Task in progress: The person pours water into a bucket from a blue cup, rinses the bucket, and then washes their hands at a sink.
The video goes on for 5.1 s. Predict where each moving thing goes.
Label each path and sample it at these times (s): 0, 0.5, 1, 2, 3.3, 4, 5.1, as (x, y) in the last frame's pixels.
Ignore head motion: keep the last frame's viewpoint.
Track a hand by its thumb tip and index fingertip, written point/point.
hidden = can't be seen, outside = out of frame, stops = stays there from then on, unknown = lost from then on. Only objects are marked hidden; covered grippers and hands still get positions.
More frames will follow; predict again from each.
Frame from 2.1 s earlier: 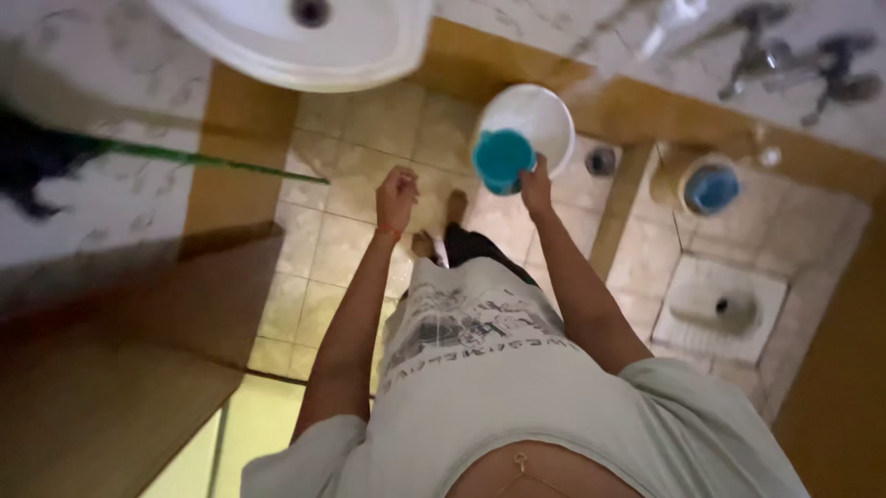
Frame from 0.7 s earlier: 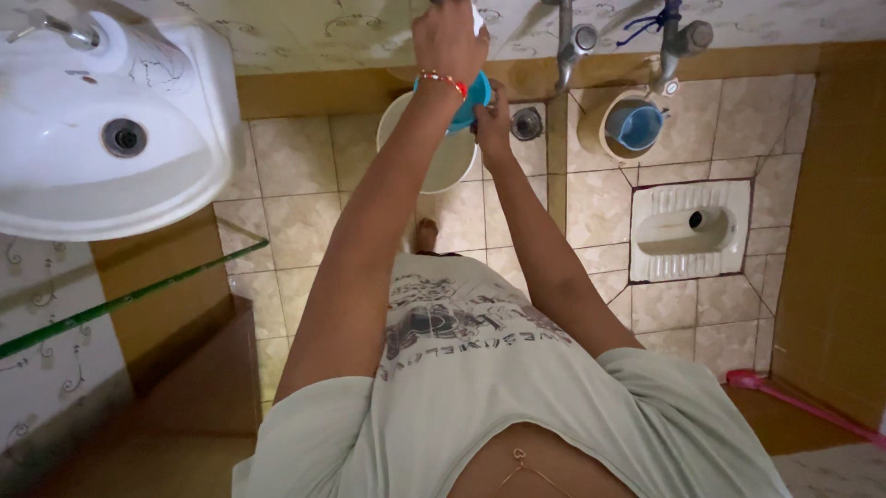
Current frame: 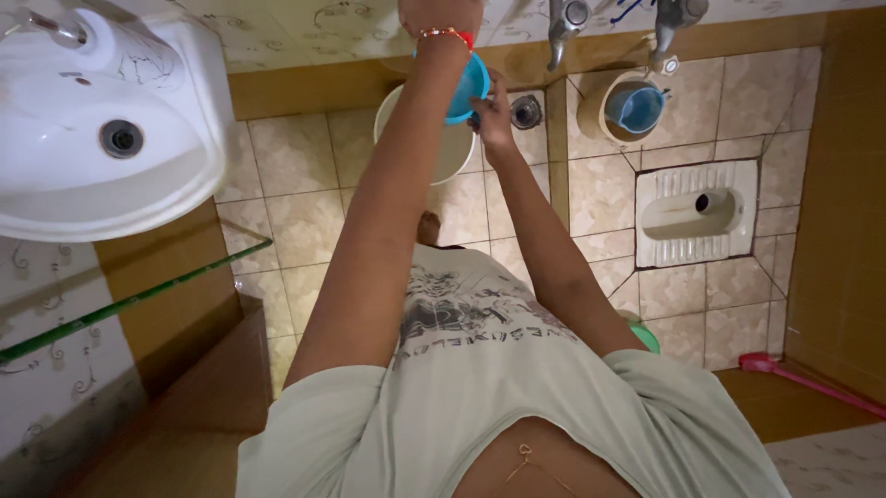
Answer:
teal blue plastic mug: (465, 89) (467, 83) (455, 89) (444, 129) (283, 351) (232, 340) (460, 222)
right hand: (472, 100)/(481, 72) (474, 96)/(485, 67) (474, 105)/(485, 75) (461, 146)/(471, 118) (304, 350)/(295, 326) (202, 352)/(211, 328) (471, 235)/(485, 221)

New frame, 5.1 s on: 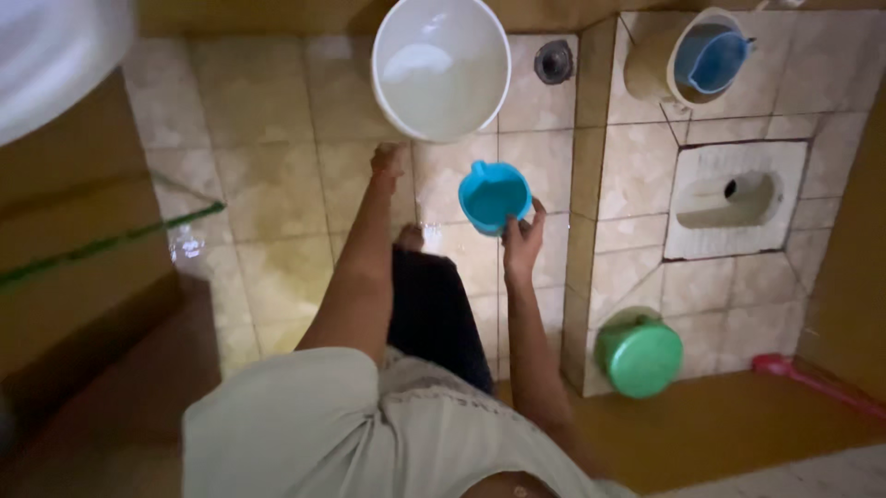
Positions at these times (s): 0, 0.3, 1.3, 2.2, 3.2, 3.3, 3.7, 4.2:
teal blue plastic mug: (494, 198) (506, 189) (378, 261) (280, 370) (235, 417) (271, 387) (321, 339) (292, 408)
large white plastic bucket: (440, 66) (443, 71) (366, 357) (220, 396) (196, 450) outside outside outside
left hand: (406, 143)/(402, 147) (427, 120)/(407, 126) (347, 348)/(312, 321) (202, 421)/(176, 414) (185, 469)/(162, 468) outside outside outside/(217, 485)
right hand: (510, 217)/(529, 199) (521, 207)/(537, 195) (343, 287)/(322, 265) (316, 381)/(321, 371) (251, 412)/(262, 390) (280, 385)/(262, 360) (272, 377)/(253, 357) (306, 408)/(302, 383)

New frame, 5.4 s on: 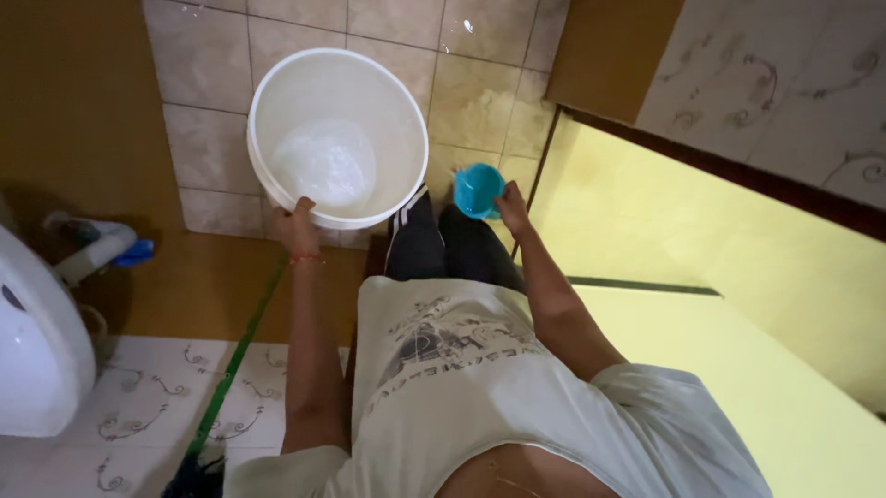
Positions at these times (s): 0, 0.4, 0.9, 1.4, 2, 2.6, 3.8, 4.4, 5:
teal blue plastic mug: (478, 191) (491, 194) (520, 171) (592, 80) (518, 184) (499, 179) (399, 190) (503, 192) (508, 181)
large white plastic bucket: (338, 140) (361, 126) (380, 118) (399, 118) (402, 121) (411, 140) (480, 175) (431, 122) (403, 76)
left hand: (309, 200)/(301, 200) (328, 183)/(318, 189) (341, 168)/(329, 171) (353, 162)/(338, 159) (359, 163)/(344, 163) (369, 175)/(352, 168) (424, 202)/(407, 187) (387, 150)/(372, 143) (361, 112)/(354, 109)
right hand: (493, 195)/(500, 191) (507, 207)/(512, 203) (531, 165)/(533, 171) (602, 108)/(606, 102) (531, 204)/(537, 206) (518, 198)/(527, 194) (421, 192)/(421, 173) (512, 216)/(520, 208) (513, 187)/(517, 187)

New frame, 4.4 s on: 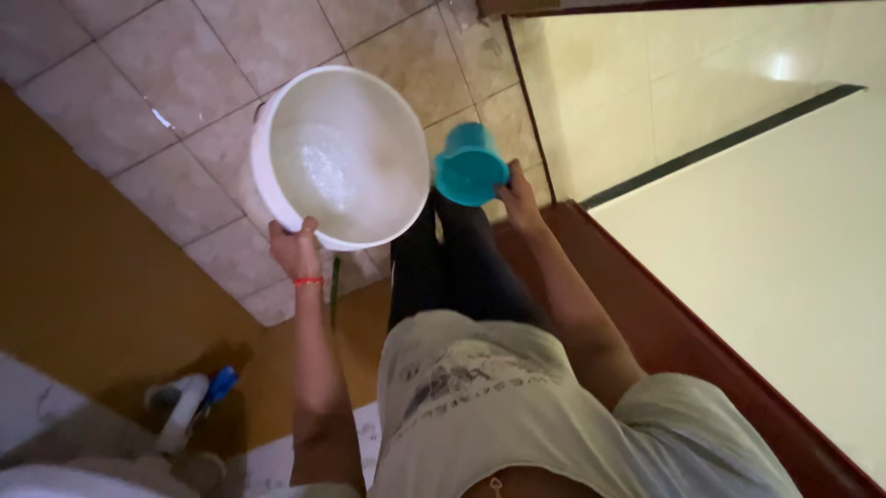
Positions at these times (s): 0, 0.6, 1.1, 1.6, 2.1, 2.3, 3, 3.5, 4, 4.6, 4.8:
teal blue plastic mug: (471, 169) (495, 131) (462, 108) (492, 134) (465, 86) (455, 109) (486, 81) (453, 125) (492, 95) (348, 66) (284, 102)
large white plastic bucket: (341, 159) (306, 119) (293, 124) (288, 132) (289, 136) (286, 138) (277, 146) (294, 162) (305, 204) (263, 133) (262, 108)
left hand: (313, 219)/(299, 218) (285, 185)/(282, 184) (276, 190)/(274, 189) (274, 195)/(273, 197) (275, 201)/(276, 201) (274, 203)/(275, 204) (273, 211)/(272, 211) (280, 229)/(277, 232) (286, 269)/(283, 269) (268, 190)/(251, 206) (247, 171)/(231, 194)
right hand: (494, 188)/(499, 175) (503, 134)/(509, 131) (477, 119)/(483, 115) (496, 129)/(504, 125) (476, 92)/(482, 89) (470, 114)/(473, 111) (491, 82)/(500, 76) (474, 134)/(478, 131) (494, 32)/(487, 38) (371, 86)/(372, 63) (329, 133)/(309, 128)

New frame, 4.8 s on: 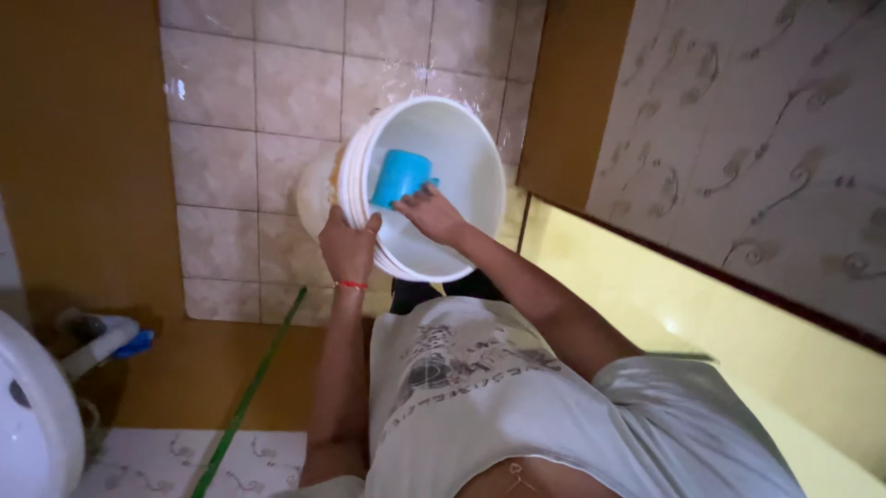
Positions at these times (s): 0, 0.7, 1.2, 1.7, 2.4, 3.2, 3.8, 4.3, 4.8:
teal blue plastic mug: (401, 178) (382, 235) (413, 233) (378, 241) (471, 170) (579, 69) (423, 105) (364, 53) (340, 23)
large white plastic bucket: (411, 190) (376, 205) (281, 275) (247, 336) (285, 232) (366, 88) (282, 4) outside outside
left hand: (379, 217)/(354, 221) (351, 234)/(322, 236) (283, 320)/(274, 327) (254, 389)/(270, 380) (277, 281)/(290, 287) (341, 126)/(323, 141) (327, 82)/(281, 62) (283, 16)/outside outside
right hand: (416, 212)/(405, 202) (382, 232)/(373, 228) (439, 233)/(439, 224) (371, 231)/(381, 226) (485, 176)/(485, 168) (557, 55)/(575, 41) (432, 102)/(442, 92) (385, 49)/(393, 41) (371, 24)/(378, 18)

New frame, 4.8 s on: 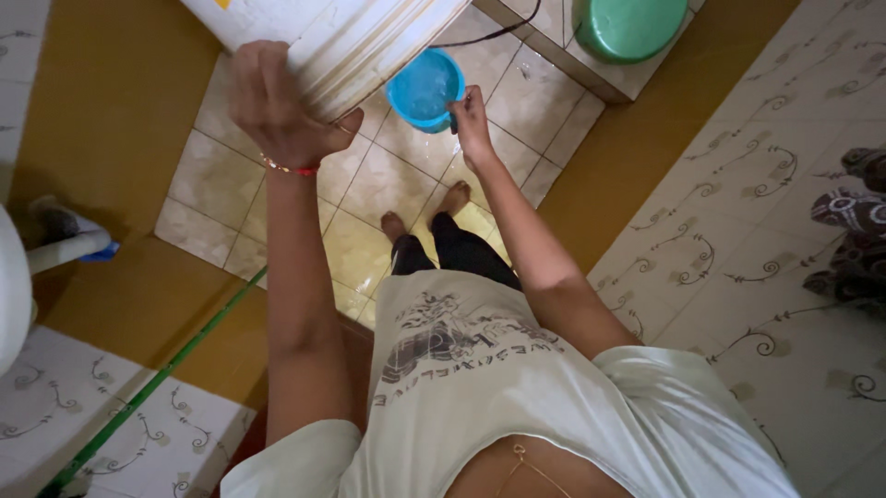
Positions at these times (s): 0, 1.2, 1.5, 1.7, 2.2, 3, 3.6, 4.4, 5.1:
teal blue plastic mug: (425, 90) (584, 176) (583, 149) (570, 134) (563, 182) (495, 72) (517, 149) (512, 161) (270, 52)
large white plastic bucket: (332, 39) (401, 98) (393, 104) (388, 93) (377, 86) (355, 102) (472, 105) (502, 127) (466, 100)
left hand: (359, 92)/(287, 48) (329, 146)/(319, 158) (330, 161)/(322, 177) (329, 156)/(323, 171) (326, 162)/(325, 173) (330, 175)/(333, 184) (437, 155)/(428, 158) (484, 158)/(480, 160) (32, 2)/(31, 25)
right hand: (451, 102)/(458, 100) (581, 163)/(580, 162) (585, 136)/(580, 137) (583, 134)/(579, 135) (582, 183)/(590, 179) (483, 58)/(496, 54) (529, 162)/(541, 154) (516, 170)/(532, 160) (292, 51)/(299, 27)

